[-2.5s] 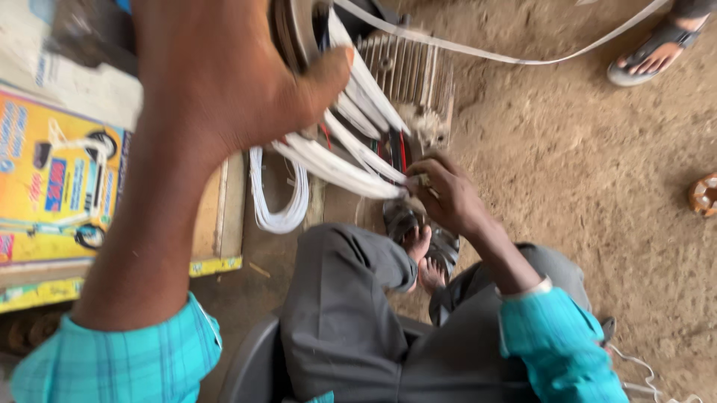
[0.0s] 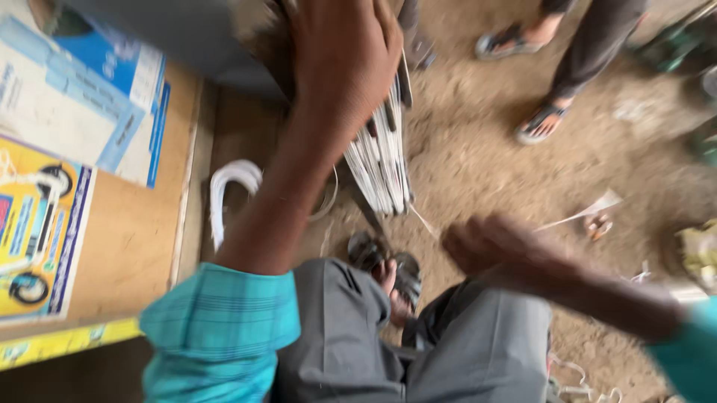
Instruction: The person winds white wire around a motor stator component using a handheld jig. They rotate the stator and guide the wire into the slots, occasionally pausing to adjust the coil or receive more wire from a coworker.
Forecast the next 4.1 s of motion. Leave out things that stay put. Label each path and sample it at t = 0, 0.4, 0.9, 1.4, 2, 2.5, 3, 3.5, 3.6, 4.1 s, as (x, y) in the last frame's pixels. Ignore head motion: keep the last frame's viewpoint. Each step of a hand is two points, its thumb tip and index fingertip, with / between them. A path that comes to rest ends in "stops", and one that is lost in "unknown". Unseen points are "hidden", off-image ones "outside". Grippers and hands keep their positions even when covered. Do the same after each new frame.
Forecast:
stepped winding jig with white coils: (375, 140) (404, 153) (378, 139) (384, 135) (397, 137) (402, 133) (386, 142) (415, 148) (411, 145) (391, 119)
loose white wire strand: (555, 224) (450, 18) (481, 176) (420, 229) (532, 76) (507, 109) (562, 176) (606, 28) (518, 97) (579, 227)
left hand: outside (418, 19)/outside (349, 40)/outside (385, 26)/outside (396, 33)/outside (391, 30)/outside (366, 25)/outside (398, 55)/outside (396, 53)/outside (367, 17)/outside
right hand: (463, 240)/(466, 236) outside (416, 177)/(409, 171) (446, 243)/(452, 243) (432, 101)/(431, 98) (412, 164)/(412, 167) (448, 253)/(458, 254) (459, 50)/(457, 27) (434, 126)/(428, 110) (440, 239)/(458, 242)

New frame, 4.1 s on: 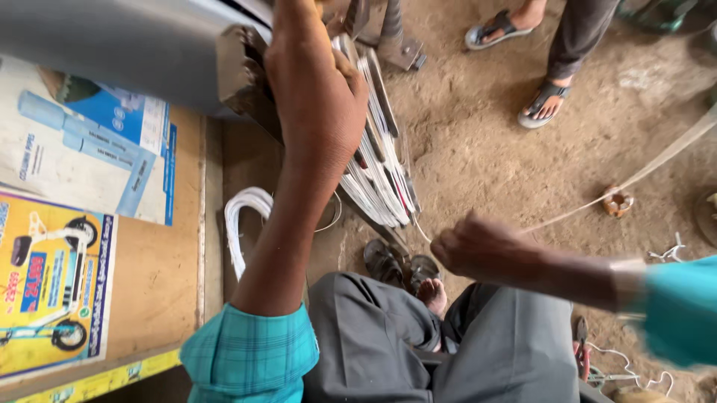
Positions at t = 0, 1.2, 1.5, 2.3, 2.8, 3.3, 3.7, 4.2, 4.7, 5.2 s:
stepped winding jig with white coils: (367, 134) (341, 145) (354, 148) (317, 157) (317, 164) (334, 166) (317, 171) (330, 161) (307, 176) (328, 161)
loose white wire strand: (583, 208) (561, 188) (531, 170) (477, 139) (473, 154) (442, 154) (497, 141) (548, 119) (462, 174) (490, 159)
left hand: (330, 44)/outside (293, 59)/(300, 21) (310, 68)/(324, 30) (252, 95)/(259, 68) (257, 100)/(257, 70) (281, 78)/(296, 49) (264, 132)/(279, 117) (280, 86)/(277, 36) (265, 139)/(258, 100) (280, 73)/(255, 2)
right hand: (446, 238)/(463, 238) (438, 241)/(441, 234) (412, 69)/(447, 45) (404, 202)/(402, 189) (415, 224)/(410, 216) (434, 91)/(423, 65) (413, 205)/(411, 203) (433, 203)/(448, 199) (413, 206)/(406, 197) (422, 225)/(441, 229)

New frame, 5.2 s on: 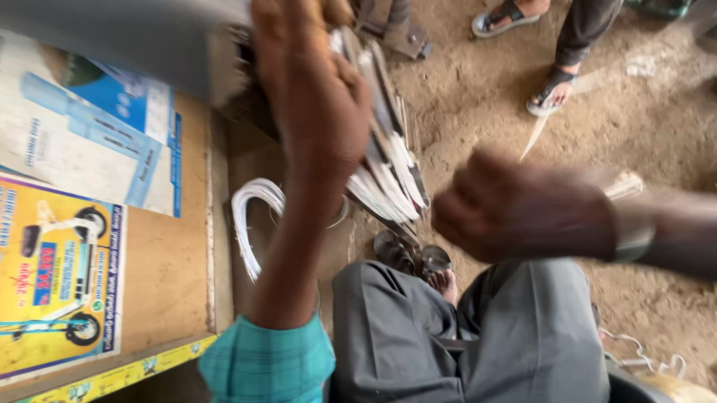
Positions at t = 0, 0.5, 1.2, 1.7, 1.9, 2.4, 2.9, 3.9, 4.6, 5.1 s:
stepped winding jig with white coils: (375, 134) (375, 141) (376, 132) (402, 136) (413, 150) (367, 133) (395, 137) (399, 136) (391, 123) (377, 121)
loose white wire strand: (536, 134) (525, 160) (518, 178) (452, 85) (414, 32) (538, 161) (496, 126) (388, 35) (468, 106) (506, 140)
small yellow cloth scrap: hidden hidden (434, 251) (436, 90) outside hidden hidden (408, 12) hidden hidden
left hand: (326, 39)/outside (323, 103)/(345, 53) (317, 47)/outside (369, 48)/outside (366, 78)/(379, 36) (307, 74)/(307, 30) (337, 87)/(351, 45) (334, 87)/(349, 43) (333, 58)/outside (310, 71)/(314, 41)
right hand: (459, 206)/(482, 209) (423, 164)/(433, 167) (437, 241)/(435, 238) (510, 92)/(535, 94) (479, 5)/(489, 12) (440, 235)/(442, 228) unknown

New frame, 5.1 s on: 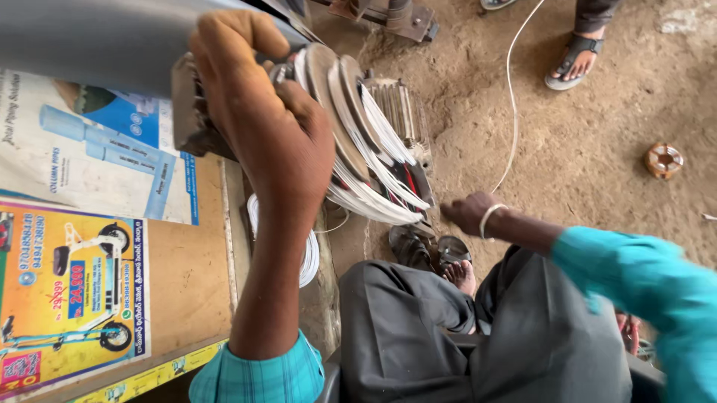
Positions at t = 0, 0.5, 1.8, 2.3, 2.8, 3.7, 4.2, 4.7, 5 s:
stepped winding jig with white coils: (347, 134) (376, 136) (350, 126) (379, 132) (348, 124) (350, 129) (360, 131) (369, 143) (349, 142)
loose white wire strand: (515, 123) hidden (495, 133) (365, 31) (486, 150) (503, 83) (532, 125) outside (505, 116)
small yellow cloth scrap: hidden hidden hidden (392, 29) hidden hidden hidden outside hidden
left hand: (275, 91)/(270, 65) (315, 88)/(309, 58) (282, 74)/(265, 35) (314, 79)/(316, 45) (281, 75)/(272, 42) (269, 90)/(270, 69) (291, 64)/outside (313, 86)/(320, 63) (275, 121)/(283, 92)

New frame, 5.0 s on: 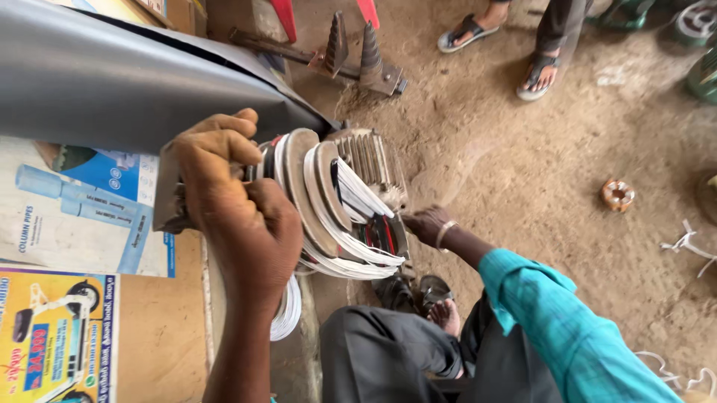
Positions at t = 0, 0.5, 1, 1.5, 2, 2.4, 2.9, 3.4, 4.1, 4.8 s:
stepped winding jig with white coils: (319, 201) (324, 204) (341, 189) (327, 201) (327, 215) (332, 213) (315, 209) (314, 206) (315, 194) (346, 215)
loose white wire strand: (470, 162) (465, 159) (467, 128) (486, 218) (302, 105) (388, 95) (515, 246) (517, 229) (555, 151) (443, 111)
small yellow cloth scrap: hidden hidden hidden (481, 338) (323, 144) (319, 148) (416, 274) hidden hidden (406, 170)
left hand: (252, 185)/(258, 162) (260, 190)/(268, 168) (288, 135)/(282, 85) (270, 148)/(296, 138) (253, 191)/(276, 191) (255, 215)/(278, 210) (219, 189)/(248, 193) (221, 174)/(249, 182) (251, 137)/(262, 142) (309, 193)/(318, 157)
right hand: (400, 220)/(395, 217) (410, 226)/(412, 226) (414, 227)/(429, 225) (478, 325)/(482, 319) (342, 145)/(312, 130) (350, 145)/(327, 135) (415, 266)/(412, 260) (427, 231)/(427, 231) (466, 307)/(464, 293) (408, 163)/(410, 162)

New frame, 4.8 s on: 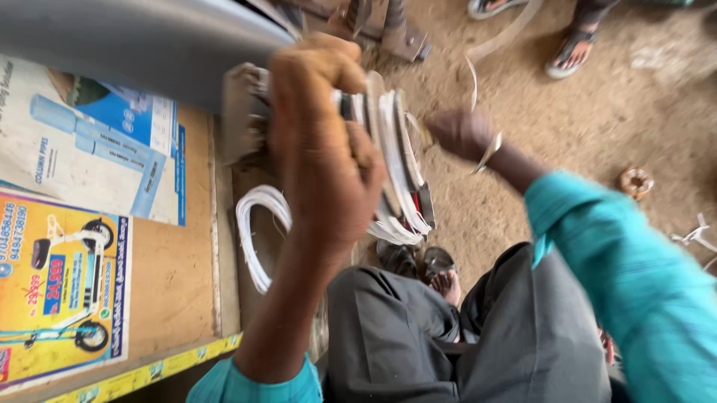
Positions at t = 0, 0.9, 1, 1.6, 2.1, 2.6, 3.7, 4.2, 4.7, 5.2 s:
stepped winding jig with white coils: (379, 157) (393, 156) (382, 156) (380, 129) (355, 145) (375, 145) (357, 143) (375, 144) (362, 151) (369, 136)
loose white wire strand: (473, 73) (388, 55) (521, 43) (560, 43) (504, 135) hidden (472, 105) outside (523, 134) (529, 39)
small yellow cloth scrap: (427, 134) (400, 32) hidden hidden hidden hidden hidden hidden hidden hidden
left hand: (340, 131)/(357, 88) (342, 113)/(363, 77) (334, 129)/(355, 86) (334, 72)/(341, 36) (300, 112)/(302, 89) (327, 89)/(330, 52) (294, 99)/(302, 82) (334, 73)/(346, 34) (311, 109)/(314, 77) (318, 73)/(326, 45)
right hand: (429, 126)/(431, 126) (429, 17)/(445, 20) (436, 110)/(424, 93) (446, 167)/(485, 158) (433, 223)/(431, 222) (422, 71)/(433, 64) (423, 207)/(425, 202) (442, 123)/(474, 120) (428, 214)/(420, 208) (439, 173)/(461, 165)

